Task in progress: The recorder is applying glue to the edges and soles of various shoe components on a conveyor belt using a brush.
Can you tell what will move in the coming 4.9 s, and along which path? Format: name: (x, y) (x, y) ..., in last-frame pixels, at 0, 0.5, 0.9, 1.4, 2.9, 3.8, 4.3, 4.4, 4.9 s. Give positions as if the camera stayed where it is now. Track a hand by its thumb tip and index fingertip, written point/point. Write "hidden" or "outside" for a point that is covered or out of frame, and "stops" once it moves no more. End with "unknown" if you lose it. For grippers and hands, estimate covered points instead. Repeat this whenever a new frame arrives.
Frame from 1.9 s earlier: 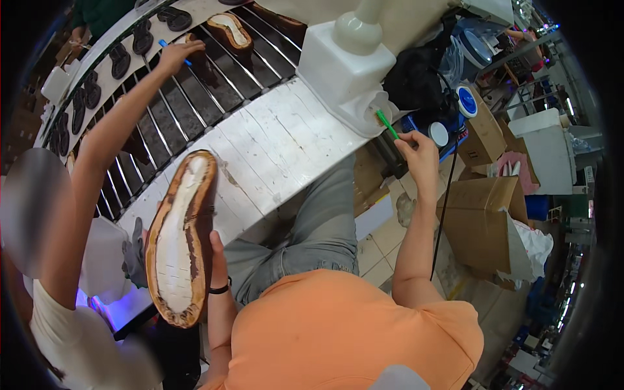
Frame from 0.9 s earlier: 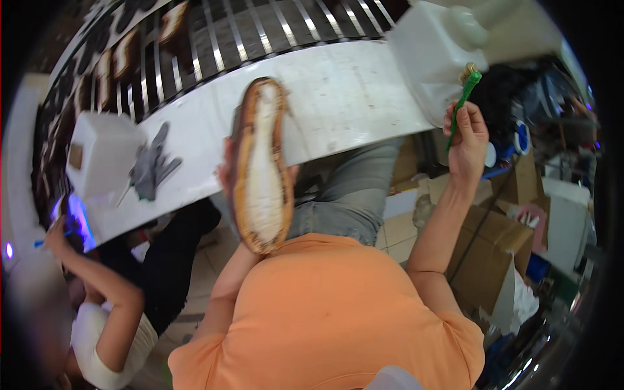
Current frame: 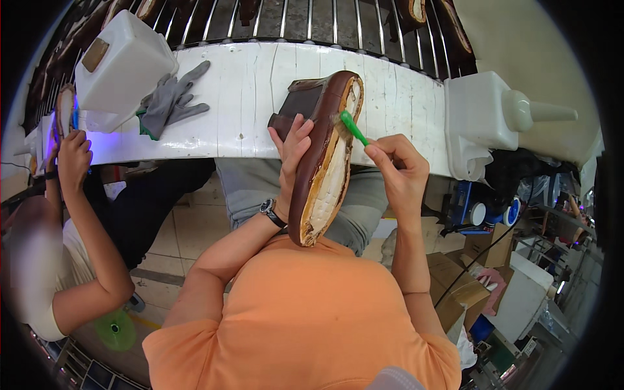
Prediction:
green glue brush: (357, 132) (365, 129) (367, 97) (337, 208) (363, 199) (376, 32) (477, 175) (473, 179) (467, 175)
brown leather ankle boot: (320, 156) (326, 156) (325, 156) (323, 153) (323, 167) (335, 99) (285, 71) (281, 81) (272, 119)
left hand: (344, 170)/(305, 140) (332, 163)/(313, 145) (340, 164)/(308, 142) (338, 160)/(309, 128) (345, 215)/(347, 124) (306, 134)/(354, 94) (253, 53)/(274, 50) (251, 49)/(282, 52) (251, 80)/(296, 99)
right hand: (369, 148)/(372, 147) (378, 139)/(381, 143) (382, 112)/(384, 118) (356, 215)/(358, 204) (382, 210)/(390, 197) (410, 36)/(418, 32) (475, 192)/(478, 193) (471, 194)/(472, 197) (468, 183)/(462, 184)

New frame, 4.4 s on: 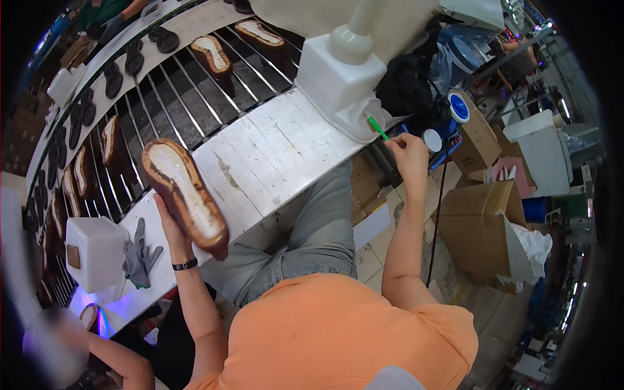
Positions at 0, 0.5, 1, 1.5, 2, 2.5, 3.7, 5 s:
green glue brush: (379, 130) (377, 130) (313, 104) (240, 192) (193, 124) (223, 156) (238, 164) (262, 219)
brown leather ankle boot: (187, 198) (195, 229) (204, 222) (211, 217) (223, 216) (219, 222) (220, 207) (267, 243)
left hand: (153, 196)/(174, 179) (166, 217)/(198, 206) (168, 213)/(193, 195) (169, 204)/(194, 188) (210, 210)/(203, 192) (192, 207)/(203, 187) (182, 185)/(205, 179) (263, 216)/(298, 221)
right hand: (388, 142)/(393, 142) (383, 135)/(381, 140) (320, 114)/(310, 113) (253, 196)/(248, 188) (215, 128)/(215, 122) (237, 152)/(236, 143) (257, 163)/(258, 157) (266, 211)/(259, 202)

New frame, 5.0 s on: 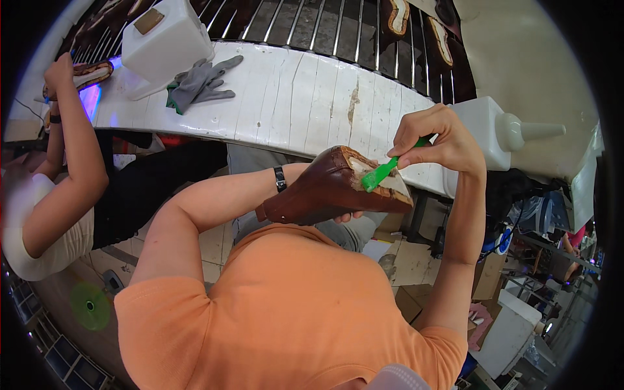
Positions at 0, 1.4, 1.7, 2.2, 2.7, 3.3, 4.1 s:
green glue brush: (388, 168) (352, 96) (341, 101) (376, 137) (342, 137) (327, 115) (417, 118)
brown leather ankle boot: (339, 185) (280, 135) (287, 138) (287, 78) (311, 98) (301, 95) (272, 75)
left hand: (362, 163)/(379, 195) (289, 144)/(269, 120) (293, 149)/(273, 132) (272, 60)/(269, 49) (297, 161)/(294, 73) (283, 132)/(295, 75) (249, 76)/(256, 61)
right hand: (399, 166)/(401, 155) (362, 116)/(362, 110) (354, 121)/(354, 115) (382, 151)/(380, 144) (355, 146)/(355, 142) (339, 130)/(340, 127) (419, 129)/(415, 124)

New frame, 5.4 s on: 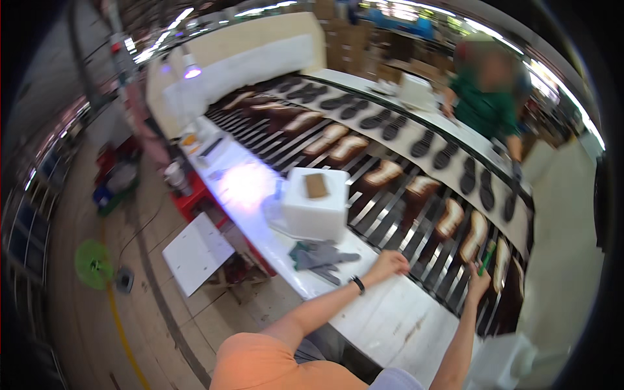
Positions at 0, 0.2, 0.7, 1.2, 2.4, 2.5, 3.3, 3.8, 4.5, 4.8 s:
green glue brush: (486, 259) (473, 245) (521, 261) (484, 379) outside outside (390, 370) (432, 329) (395, 369) (367, 389)
brown leather ankle boot: (472, 242) (474, 238) (483, 270) (413, 312) (356, 316) (357, 319) (377, 355) stops
left hand: (408, 265)/(407, 266) (410, 265)/(410, 268) (414, 265)/(410, 266) (414, 329)/(420, 297) (364, 332)/(359, 308) (364, 333)/(360, 309) (380, 363)/(379, 339) (380, 369)/(380, 346) (385, 360)/(393, 337) (385, 360)/(394, 336)
right hand: (472, 262)/(475, 262) (459, 249)/(479, 250) (502, 264)/(503, 264) outside outside outside (389, 380)/(394, 375) (429, 344)/(430, 345) (396, 380)/(401, 375) outside/(389, 387)

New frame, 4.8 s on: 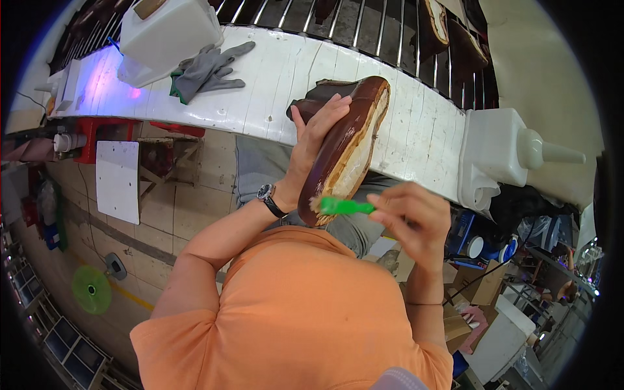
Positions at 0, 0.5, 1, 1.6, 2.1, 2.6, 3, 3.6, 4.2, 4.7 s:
green glue brush: (351, 207) (389, 143) (384, 152) (406, 103) (450, 42) (486, 169) (477, 203) (472, 209) (409, 135) (428, 72)
brown leather ankle boot: (342, 148) (340, 142) (343, 156) (369, 111) (377, 89) (330, 61) (303, 79) (277, 96) (352, 128) (367, 133)
left hand: (354, 154)/(346, 111) (359, 151)/(340, 98) (364, 170)/(359, 105) (347, 154)/(382, 112) (339, 114)/(377, 98) (306, 81)/(325, 50) (300, 50)/(332, 60) (261, 63)/(305, 79) (339, 80)/(356, 92) (374, 133)/(360, 90)
right hand: (375, 204)/(380, 193) (390, 174)/(392, 172) (400, 179)/(406, 172) (429, 128)/(440, 114) (462, 66)/(467, 59) (485, 190)/(490, 186) (474, 216)/(476, 218) (472, 217)/(466, 210) (422, 149)/(426, 141) (444, 99)/(445, 95)

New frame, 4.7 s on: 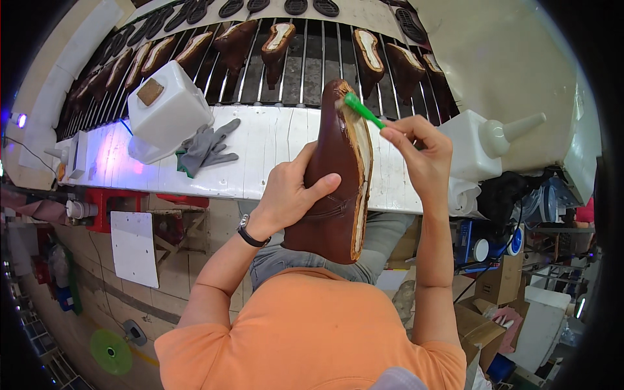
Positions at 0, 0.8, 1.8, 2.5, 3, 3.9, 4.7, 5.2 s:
green glue brush: (369, 115) (383, 156) (381, 154) (380, 227) (385, 220) (378, 202) (373, 175) (415, 183)
brown leather ankle boot: (334, 178) (331, 188) (335, 187) (332, 180) (332, 187) (342, 230) (348, 210) (302, 173)
left hand: (337, 177)/(324, 145) (332, 162)/(338, 153) (332, 157)/(337, 153) (324, 144)/(332, 145) (329, 142)/(340, 149) (363, 210)/(385, 230) (351, 163)/(369, 176) (300, 134)/(305, 145)
right hand: (386, 132)/(387, 128) (399, 161)/(402, 152) (400, 155)/(404, 152) (396, 219)/(399, 211) (402, 216)/(407, 209) (390, 201)/(390, 189) (396, 181)/(400, 177) (431, 190)/(432, 183)

